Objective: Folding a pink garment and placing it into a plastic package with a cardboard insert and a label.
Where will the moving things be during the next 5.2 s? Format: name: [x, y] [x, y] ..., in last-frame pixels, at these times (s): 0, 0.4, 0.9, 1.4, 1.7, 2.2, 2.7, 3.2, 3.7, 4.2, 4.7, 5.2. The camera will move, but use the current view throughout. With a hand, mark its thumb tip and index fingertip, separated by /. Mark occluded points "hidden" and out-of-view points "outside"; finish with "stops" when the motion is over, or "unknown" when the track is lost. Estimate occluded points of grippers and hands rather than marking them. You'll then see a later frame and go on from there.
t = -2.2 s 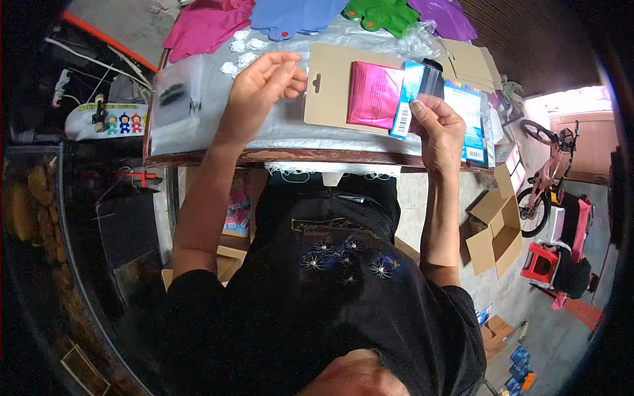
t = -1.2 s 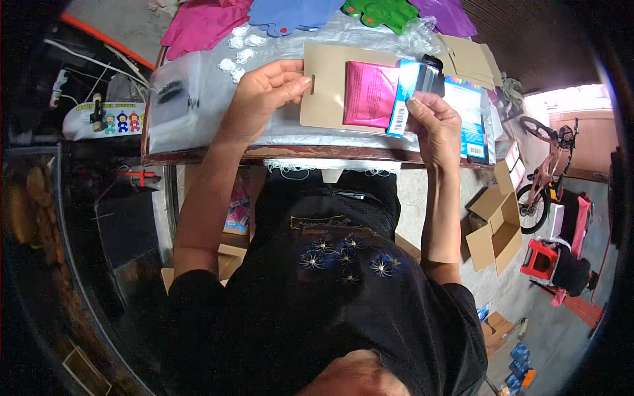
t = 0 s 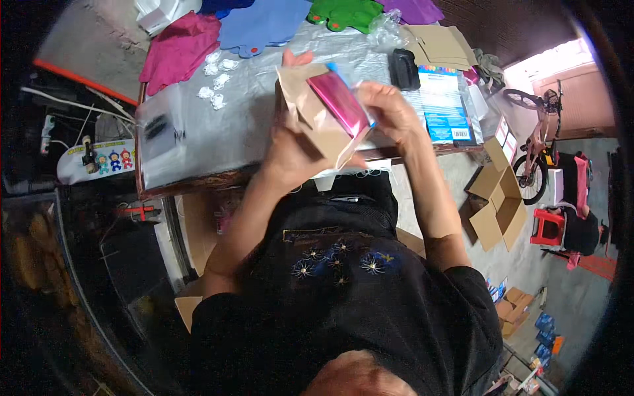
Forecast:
clear package with pink item, cardboard insert and blue label: [325, 109] [338, 102] [331, 82] [305, 95] [279, 121] [288, 115] [283, 118] [284, 119] [292, 118] stops
thin translucent plastic straw: hidden hidden hidden hidden hidden hidden hidden [346, 112] [338, 102] hidden hidden hidden
left hand: [358, 168]/[289, 58] [306, 80]/[315, 67] [296, 70]/[309, 60] [268, 76]/[279, 69] [283, 87]/[287, 85] [323, 119]/[302, 108] [324, 116]/[303, 106] [319, 115]/[305, 113] [323, 117]/[317, 118] [320, 128]/[319, 99] [320, 131]/[320, 101] [324, 131]/[323, 103]
right hand: [362, 90]/[354, 88] [373, 58]/[367, 54] [367, 95]/[363, 95] [342, 112]/[341, 114] [441, 107]/[440, 98] [446, 101]/[444, 91] [456, 98]/[457, 90] [377, 117]/[376, 110] [357, 108]/[357, 102] [339, 104]/[337, 91] [435, 101]/[432, 91] [441, 99]/[439, 93]

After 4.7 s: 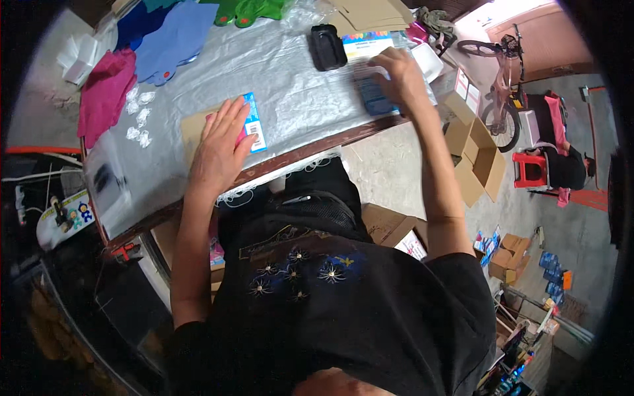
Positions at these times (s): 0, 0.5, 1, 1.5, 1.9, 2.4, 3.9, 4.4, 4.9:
clear package with pink item, cardboard insert and blue label: [224, 134] [223, 133] [222, 132] [224, 132] [224, 133] [225, 131] [255, 134] [267, 161] [277, 157]
thin translucent plastic straw: hidden hidden [287, 96] [273, 98] [264, 99] [330, 59] hidden hidden hidden
left hand: [253, 137]/[246, 106] [257, 136]/[249, 107] [256, 140]/[246, 111] [258, 138]/[246, 115] [258, 139]/[245, 116] [247, 122]/[234, 104] [221, 97]/[235, 86] [258, 134]/[263, 122] [258, 121]/[267, 112]
right hand: [376, 71]/[371, 61] [382, 68]/[379, 61] [318, 97]/[316, 89] [298, 97]/[298, 92] [285, 95]/[283, 90] [349, 64]/[345, 58] [289, 103]/[291, 99] [276, 120]/[258, 108] [300, 70]/[297, 58]

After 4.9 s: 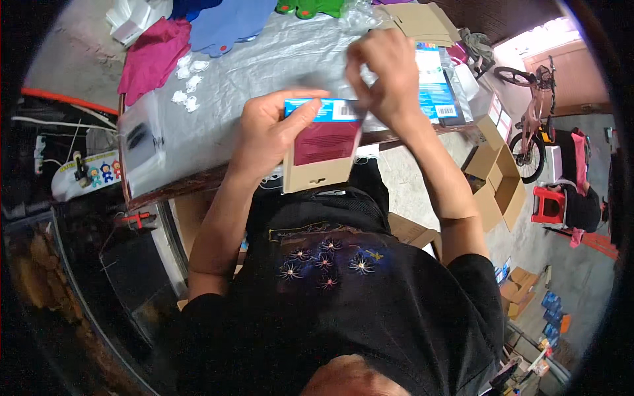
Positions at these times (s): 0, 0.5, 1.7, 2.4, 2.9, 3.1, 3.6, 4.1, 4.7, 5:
clear package with pink item, cardboard insert and blue label: [323, 142] [300, 104] [296, 107] [294, 105] [301, 88] [308, 88] [293, 64] [279, 58] [171, 200] [224, 245]
left hand: [311, 105]/[319, 99] [282, 66]/[298, 62] [277, 85]/[283, 73] [276, 75]/[264, 67] [281, 55]/[279, 59] [268, 50]/[274, 56] [252, 39]/[268, 50] [240, 39]/[258, 45] [154, 228]/[157, 222] [230, 264]/[227, 267]
right hand: [354, 66]/[355, 54] [497, 181]/[502, 182] [315, 76]/[310, 70] [337, 92]/[313, 74] [326, 55]/[321, 59] [329, 48]/[324, 56] [320, 42]/[315, 52] [302, 39]/[302, 50] [264, 122]/[257, 121] [287, 136]/[281, 133]

